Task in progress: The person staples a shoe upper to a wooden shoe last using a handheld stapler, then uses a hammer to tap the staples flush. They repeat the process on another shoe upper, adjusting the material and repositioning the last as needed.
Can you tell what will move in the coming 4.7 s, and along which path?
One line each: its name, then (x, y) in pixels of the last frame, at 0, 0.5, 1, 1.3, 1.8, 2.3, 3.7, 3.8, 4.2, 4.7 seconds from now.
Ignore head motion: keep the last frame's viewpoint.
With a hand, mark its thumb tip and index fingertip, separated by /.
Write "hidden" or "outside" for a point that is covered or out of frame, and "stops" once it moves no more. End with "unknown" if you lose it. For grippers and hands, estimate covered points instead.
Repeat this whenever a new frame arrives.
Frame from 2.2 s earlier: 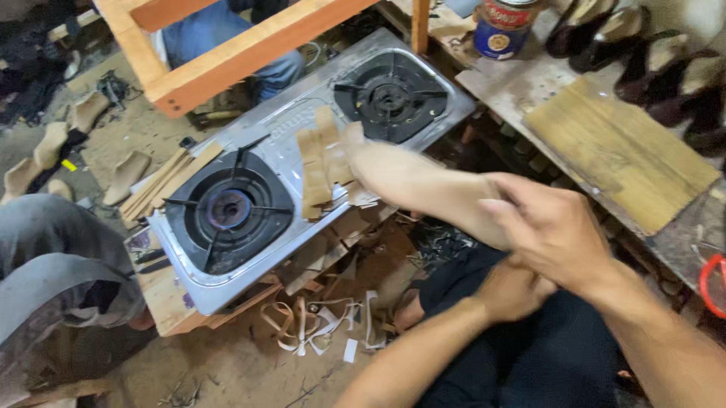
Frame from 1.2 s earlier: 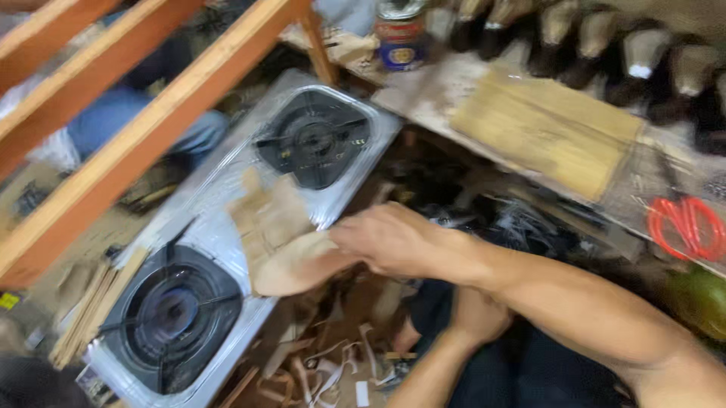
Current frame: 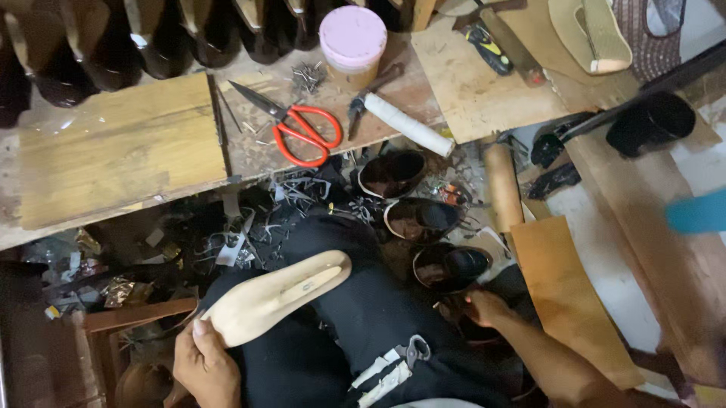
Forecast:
pale wooden shoe last: (276, 297) (280, 290) (274, 290) (235, 299) (235, 299) (235, 299) (239, 274) (242, 274) (253, 270) (250, 268)
brown leather shoe upper: hidden hidden (460, 265) (434, 247) (384, 166) (253, 30) (193, 94) (202, 91) (223, 87) (55, 125)
brown leather shoe upper: hidden hidden hidden (368, 228) (340, 207) (225, 284) outside stops
left hand: (198, 318)/(203, 314) (206, 312)/(207, 305) (219, 312)/(195, 298) (327, 306)/(313, 279) (396, 261)/(374, 211) (223, 312)/(222, 275) (201, 325)/(220, 294) (203, 324)/(221, 295) (214, 310)/(228, 288) (214, 309)/(227, 287)
right hand: (452, 308)/(459, 302) (441, 312)/(448, 302) (462, 239)/(449, 235) (447, 230)/(425, 214) (442, 198)/(386, 126) (213, 45)/outside (121, 119)/(109, 82) (177, 104)/(169, 69) (249, 83)/(253, 69) (63, 140)/(80, 121)

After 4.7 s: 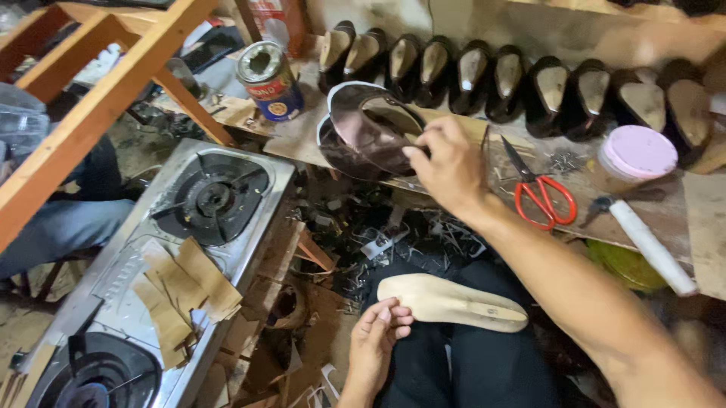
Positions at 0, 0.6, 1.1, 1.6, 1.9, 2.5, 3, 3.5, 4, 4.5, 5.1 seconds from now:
pale wooden shoe last: (451, 303) (450, 297) (450, 297) (450, 297) (450, 297) (450, 297) (437, 292) (426, 288) (438, 288) (388, 303) (473, 315)
brown leather shoe upper: (377, 129) (354, 152) (336, 237) (354, 123) (366, 137) stops
brown leather shoe upper: (352, 159) (338, 173) (324, 259) (317, 264) (309, 257) (350, 250) (200, 311) (23, 405) (87, 392) (323, 317) (460, 307)
left hand: (385, 308)/(399, 298) (366, 290)/(374, 271) (330, 275)/(349, 258) (322, 294)/(344, 281) (333, 296)/(354, 282) (378, 295)/(389, 282) (423, 321)/(419, 295) (412, 327)/(407, 296) (416, 312)/(412, 292) (261, 340)/(303, 301) (383, 283)/(387, 287)
right hand: (407, 150)/(421, 143) (370, 173)/(373, 165) (367, 229)/(366, 221) (390, 129)/(397, 111) (379, 247)/(369, 215) (420, 267)/(415, 256) (300, 308)/(292, 297) (130, 383)/(132, 376) (161, 335)/(157, 358) (426, 348)/(418, 328) (528, 339)/(535, 308)

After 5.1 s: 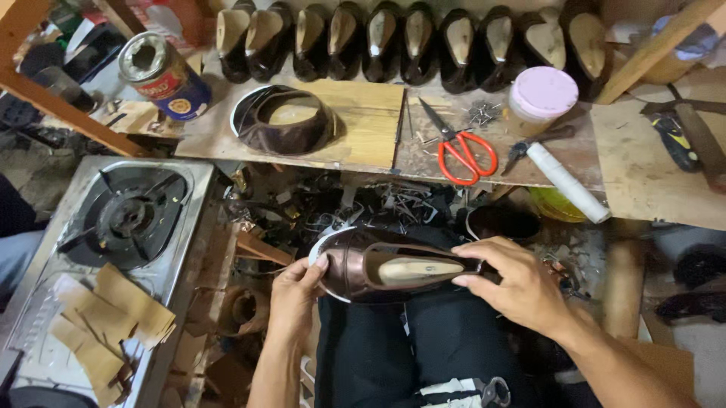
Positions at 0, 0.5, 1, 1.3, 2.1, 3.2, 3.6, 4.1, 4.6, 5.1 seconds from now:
brown leather shoe upper: (284, 120) (284, 120) (284, 120) (284, 120) (284, 120) (284, 120) (284, 120) (324, 40) (327, 71) (327, 71)
brown leather shoe upper: (383, 266) (381, 275) (379, 279) (377, 278) (378, 277) (389, 278) (395, 274) stops
left hand: (322, 260)/(328, 263) (324, 267)/(325, 272) (321, 272)/(322, 276) (319, 272)/(318, 278) (318, 274)/(319, 278) (330, 281)/(331, 286) (337, 279)/(337, 283) stops
right hand: (459, 283)/(461, 252) (464, 285)/(463, 258) (457, 286)/(457, 260) (460, 284)/(457, 260) (459, 279)/(456, 250) (470, 253)/(464, 237) (330, 145)/(322, 102) (335, 69)/(352, 64) (287, 134)/(283, 132) (282, 157)/(271, 155)

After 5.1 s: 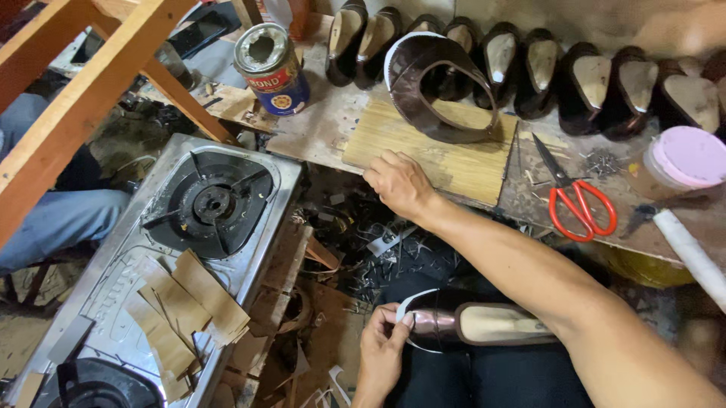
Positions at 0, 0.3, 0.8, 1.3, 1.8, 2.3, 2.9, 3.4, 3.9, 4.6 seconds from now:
pale wooden shoe last: (490, 324) (492, 324) (496, 338) (537, 353) (537, 353) (537, 353) (485, 340) (484, 342) (482, 339) (493, 352)
brown leather shoe upper: (471, 323) (470, 322) (468, 334) (507, 359) (515, 362) (509, 360) (467, 345) (465, 342) (464, 338) (474, 345)
small translucent plastic strip: hidden (412, 210) (547, 297) (596, 342) (593, 343) (586, 339) hidden hidden hidden hidden
left hand: (408, 317)/(406, 322) (406, 316)/(404, 320) (403, 323)/(401, 331) (450, 358)/(446, 361) (473, 368)/(468, 372) (473, 372)/(468, 376) (397, 333)/(396, 341) (395, 329)/(393, 337) (396, 321)/(394, 330) (386, 335)/(385, 339)
right hand: (376, 181)/(366, 176) (405, 186)/(404, 182) (573, 297)/(567, 290) (622, 340)/(628, 340) (602, 342)/(613, 344) (595, 343)/(604, 345) (592, 342)/(579, 324) (569, 365)/(567, 339) (571, 363)/(567, 338) (612, 390)/(587, 339)

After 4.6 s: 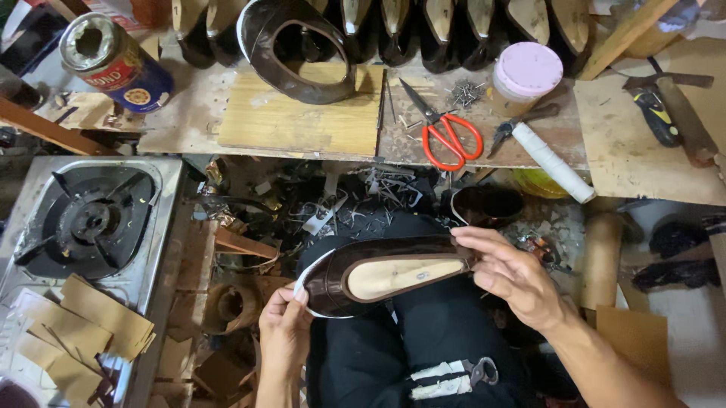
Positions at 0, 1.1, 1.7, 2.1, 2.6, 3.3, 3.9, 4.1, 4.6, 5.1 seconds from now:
pale wooden shoe last: (388, 278) (397, 260) (393, 278) (390, 280) (387, 281) (396, 241) (380, 316) (382, 325) (392, 294) (363, 268)
brown leather shoe upper: (372, 277) (380, 264) (375, 273) (374, 277) (371, 277) (381, 261) (372, 298) (378, 305) (397, 287) (400, 303)
pincers with white taped handles: (454, 377) (454, 377) (454, 377) (454, 377) (454, 377) (454, 377) (454, 377) (454, 377) (434, 385) (490, 314)
left hand: (299, 292)/(300, 295) (310, 292)/(315, 295) (312, 299)/(314, 303) (306, 298)/(308, 302) (305, 294)/(306, 295) (344, 303)/(349, 299) (380, 322)/(368, 277) (378, 325)/(371, 286) (392, 298)/(382, 269) (410, 312)/(399, 278)
right hand: (478, 278)/(458, 242) (473, 240)/(480, 210) (454, 264)/(446, 240) (456, 291)/(441, 245) (467, 280)/(442, 259) (375, 302)/(365, 284) (392, 318)/(378, 287) (393, 327)/(378, 296) (446, 394)/(441, 368) (549, 404)/(512, 348)

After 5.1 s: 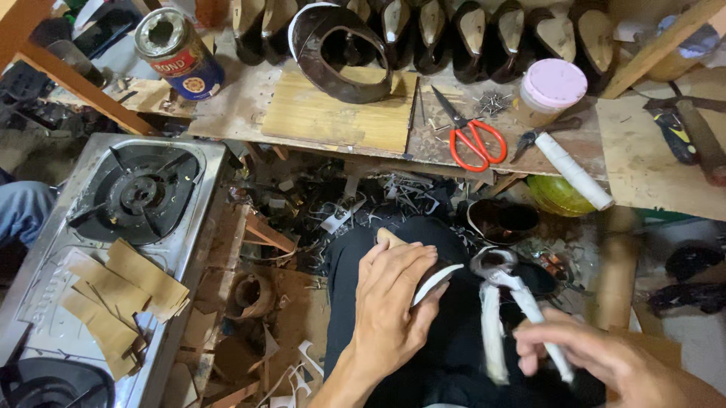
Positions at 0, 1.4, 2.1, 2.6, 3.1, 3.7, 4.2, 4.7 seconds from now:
pale wooden shoe last: (397, 249) (418, 286) (420, 292) (412, 273) (461, 299) (436, 287) (425, 295) (446, 298)
brown leather shoe upper: (431, 281) (478, 318) (493, 332) (477, 290) (461, 286) (431, 264) (419, 265) (447, 282)
pincers with white taped handles: (510, 304) (539, 355) (557, 349) (520, 309) (517, 292) (475, 272) (462, 265) (504, 306)
left hand: (439, 292)/(433, 257) (478, 336)/(478, 293) (485, 352)/(493, 300) (476, 302)/(479, 263) (467, 300)/(460, 259) (433, 276)/(434, 237) (426, 270)/(419, 226) (445, 296)/(449, 259)
right hand: (564, 391)/(529, 340) (544, 374)/(559, 384) (552, 353)/(573, 365) (513, 324)/(515, 309) (507, 307)/(528, 310) (468, 284)/(473, 278) (453, 273)/(462, 274) (505, 314)/(513, 314)

